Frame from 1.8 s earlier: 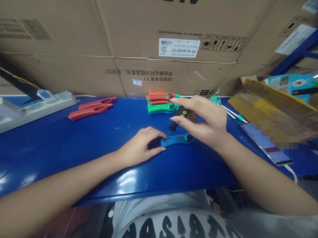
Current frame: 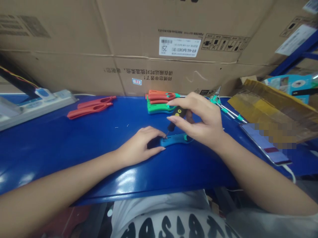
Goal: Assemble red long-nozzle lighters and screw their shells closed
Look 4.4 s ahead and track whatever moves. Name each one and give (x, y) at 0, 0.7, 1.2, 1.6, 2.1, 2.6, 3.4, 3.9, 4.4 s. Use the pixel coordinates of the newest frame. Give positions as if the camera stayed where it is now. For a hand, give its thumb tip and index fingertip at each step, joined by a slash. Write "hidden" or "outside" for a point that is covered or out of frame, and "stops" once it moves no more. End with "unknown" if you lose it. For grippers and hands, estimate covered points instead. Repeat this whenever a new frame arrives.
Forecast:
right hand: (171, 119)/(166, 107) (171, 126)/(165, 110) (179, 112)/(162, 101) (173, 123)/(162, 108) (177, 116)/(164, 101) (174, 117)/(162, 103) (168, 121)/(166, 106) (177, 111)/(164, 99) (170, 122)/(163, 107)

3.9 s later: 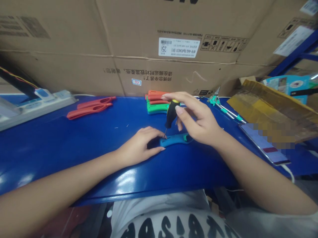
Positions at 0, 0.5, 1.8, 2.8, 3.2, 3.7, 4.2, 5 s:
black and yellow screwdriver: (171, 116) (171, 119) (171, 121) (170, 121) (172, 122) (226, 91) (215, 107) hidden
blue long-nozzle lighter: (179, 139) (179, 139) (174, 138) (175, 138) (171, 139) (177, 135) (170, 103) (168, 101)
left hand: (164, 149)/(167, 140) (165, 149)/(167, 139) (165, 149)/(164, 138) (166, 149)/(166, 139) (166, 148)/(166, 139) (163, 145)/(165, 130) (159, 106)/(160, 102) (149, 96)/(146, 97)
right hand: (177, 112)/(164, 100) (170, 122)/(163, 107) (167, 126)/(162, 114) (170, 121)/(159, 112) (163, 126)/(159, 115) (218, 91)/(213, 89) (218, 114)/(209, 110) (205, 106)/(204, 109)

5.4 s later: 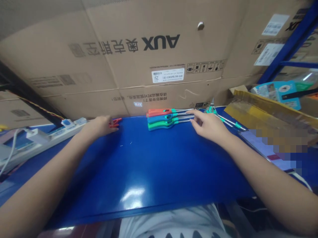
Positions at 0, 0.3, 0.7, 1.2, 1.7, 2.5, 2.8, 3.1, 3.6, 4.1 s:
red lighter shell half: (112, 125) (112, 125) (124, 120) (174, 149) (172, 142) (171, 142) (170, 142) (172, 132) (174, 127) (173, 154)
red lighter shell half: (113, 127) (112, 127) (124, 122) (176, 153) (172, 145) (171, 146) (170, 146) (173, 150) (163, 139) (167, 139)
left hand: (117, 128)/(111, 127) (116, 128)/(109, 133) (124, 126)/(120, 126) (175, 157)/(172, 157) (163, 146)/(162, 134) (165, 148)/(162, 142) (164, 148)/(162, 142) (161, 147)/(161, 143) (161, 143)/(158, 150) (160, 141)/(163, 141)
right hand: (193, 121)/(187, 114) (184, 129)/(186, 131) (179, 133)/(177, 130) (179, 155)/(178, 155) (184, 148)/(187, 146) (180, 149)/(186, 143) (179, 147)/(185, 143) (184, 125)/(186, 130) (187, 124)/(190, 131) (181, 147)/(186, 143)

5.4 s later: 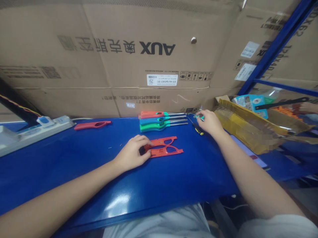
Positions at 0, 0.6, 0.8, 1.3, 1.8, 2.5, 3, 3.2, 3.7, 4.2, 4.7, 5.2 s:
red lighter shell half: (160, 142) (159, 142) (159, 142) (159, 142) (159, 142) (151, 145) stops
metal lighter nozzle with wires: hidden hidden (206, 119) (205, 117) (198, 113) (176, 132) (171, 140) (171, 143) (171, 142) (170, 143) (170, 147) (172, 147)
left hand: (149, 150)/(154, 147) (148, 150)/(153, 147) (148, 150)/(153, 147) (148, 150)/(153, 148) (145, 151)/(152, 148) (141, 153)/(148, 146) (153, 154)/(152, 152) (153, 154)/(151, 152) (152, 153)/(151, 151) (153, 155)/(152, 152) (150, 148)/(147, 153) (150, 151)/(152, 149)
right hand: (197, 118)/(194, 117) (201, 120)/(204, 117) (200, 120)/(203, 118) (202, 118)/(204, 119) (196, 115)/(199, 115) (177, 134)/(174, 134) (172, 143)/(164, 141) (170, 146)/(165, 145) (170, 144)/(164, 142) (169, 146)/(164, 144) (169, 148)/(166, 150) (171, 149)/(170, 149)

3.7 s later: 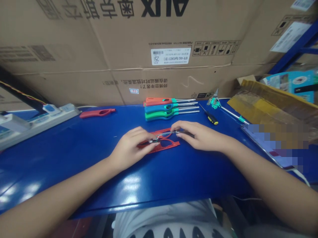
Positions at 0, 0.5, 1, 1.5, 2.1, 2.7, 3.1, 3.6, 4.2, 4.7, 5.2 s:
red lighter shell half: (162, 145) (162, 145) (162, 145) (162, 145) (162, 145) (162, 145) (162, 145) (162, 145) (162, 145) (159, 152) (159, 153)
metal lighter nozzle with wires: (179, 132) (179, 134) (178, 138) (180, 139) (180, 142) (178, 144) (177, 145) (176, 146) (174, 147) (183, 145) (183, 146)
left hand: (158, 145)/(157, 143) (160, 146)/(158, 143) (155, 139)/(152, 143) (156, 142)/(158, 139) (156, 143)/(159, 140) (155, 145)/(157, 144) (154, 145)/(156, 145) (151, 149)/(153, 147) (152, 147)/(154, 146) (157, 148)/(159, 148) (157, 148)/(159, 148)
right hand: (179, 135)/(171, 133) (177, 137)/(171, 135) (178, 139)/(174, 142) (180, 141)/(179, 140) (180, 142)/(179, 143) (179, 144)/(178, 147) (180, 144)/(181, 147) (179, 146)/(182, 149) (174, 150)/(179, 149) (166, 150)/(167, 149) (167, 152)/(166, 152)

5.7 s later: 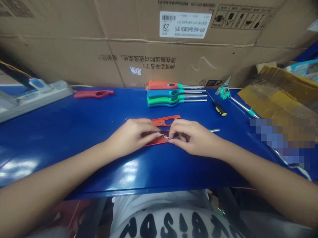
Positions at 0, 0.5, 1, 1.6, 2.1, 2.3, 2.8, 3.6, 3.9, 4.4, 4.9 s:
red lighter shell half: (160, 140) (163, 139) (163, 140) (164, 139) stops
left hand: (160, 135)/(161, 135) (161, 139)/(163, 138) (161, 139)/(162, 137) (161, 140)/(164, 137) (159, 145)/(164, 136) (156, 143)/(164, 134) (158, 144)/(163, 139) (154, 148)/(167, 142) (154, 147)/(168, 143) (153, 146)/(166, 144) (149, 146)/(166, 142)
right hand: (171, 140)/(172, 140) (173, 134)/(175, 133) (173, 138)/(172, 138) (172, 134)/(172, 136) (173, 134)/(174, 137) (172, 134)/(173, 138) (174, 134)/(175, 138) (177, 138)/(174, 140) (177, 138)/(175, 141) (175, 138)/(175, 141) (174, 137)/(174, 139)

